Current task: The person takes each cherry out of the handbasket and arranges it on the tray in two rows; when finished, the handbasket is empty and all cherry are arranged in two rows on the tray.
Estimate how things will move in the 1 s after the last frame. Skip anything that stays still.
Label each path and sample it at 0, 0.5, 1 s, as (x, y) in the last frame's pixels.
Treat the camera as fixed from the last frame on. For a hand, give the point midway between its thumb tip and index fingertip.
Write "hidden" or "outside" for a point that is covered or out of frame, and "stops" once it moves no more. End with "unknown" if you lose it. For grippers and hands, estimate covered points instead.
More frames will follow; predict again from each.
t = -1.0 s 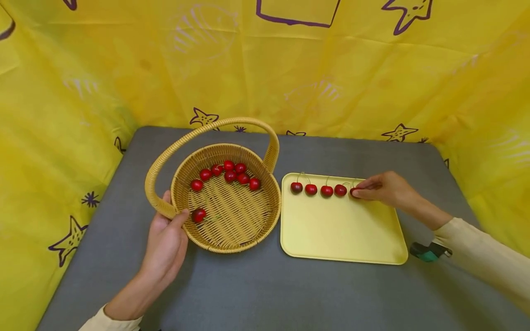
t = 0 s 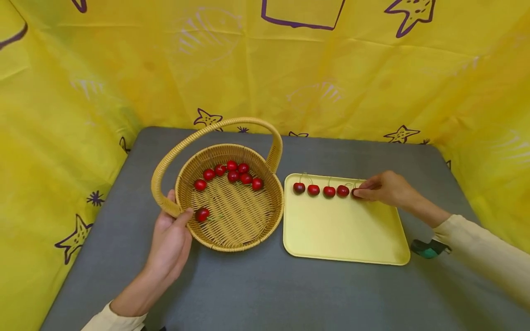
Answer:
right hand: (356, 194) (346, 175) (246, 188)

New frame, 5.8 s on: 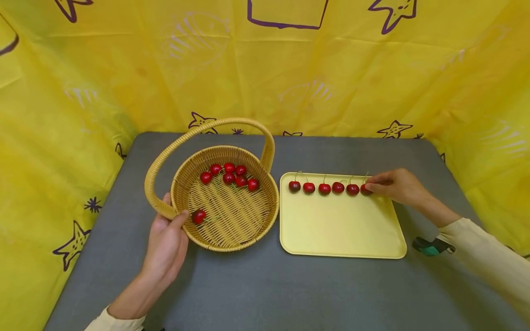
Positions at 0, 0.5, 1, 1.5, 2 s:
right hand: (366, 186) (368, 186) (371, 170) (293, 199) (206, 219)

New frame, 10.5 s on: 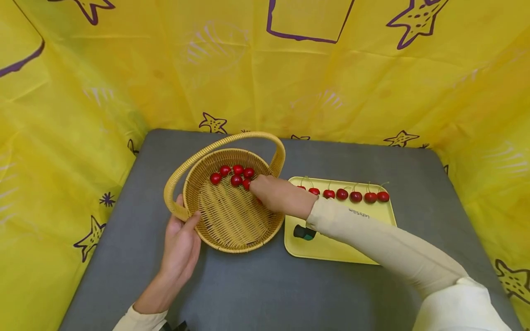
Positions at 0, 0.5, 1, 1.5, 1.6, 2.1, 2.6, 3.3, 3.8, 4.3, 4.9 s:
red cherry: hidden (263, 217) (288, 203) (306, 200) (306, 205) (304, 213) stops
right hand: (257, 201) (257, 223) (284, 207) (304, 200) (304, 205) (302, 215) (300, 217) (300, 215) (305, 213) (296, 199) (240, 189)

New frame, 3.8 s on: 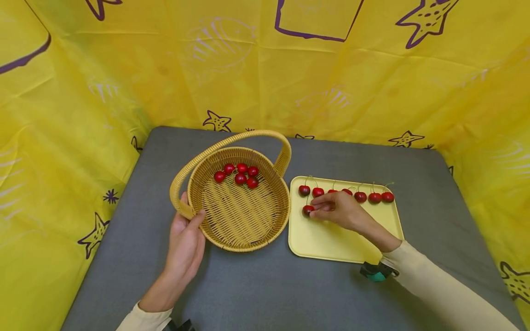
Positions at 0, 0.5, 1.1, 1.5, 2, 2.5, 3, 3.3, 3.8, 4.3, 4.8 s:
red cherry: (253, 183) (253, 183) hidden hidden hidden hidden hidden (249, 191) (262, 195) (252, 218) (252, 218)
right hand: (309, 212) (301, 198) (245, 188) (233, 180) (241, 183) (247, 190) (244, 189) (249, 193) (257, 198) (299, 213) (246, 203)

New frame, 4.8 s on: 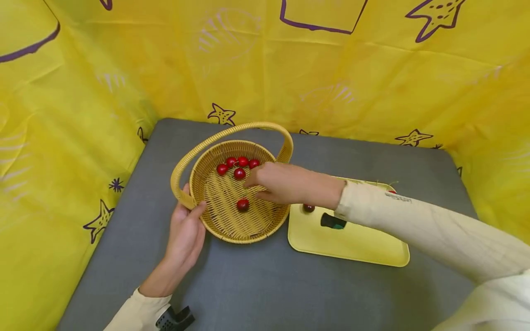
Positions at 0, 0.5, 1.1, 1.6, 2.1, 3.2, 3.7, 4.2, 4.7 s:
right hand: (247, 197) (240, 206) (246, 208) (294, 206) (327, 210) (324, 214) (288, 190) (234, 180) (239, 173)

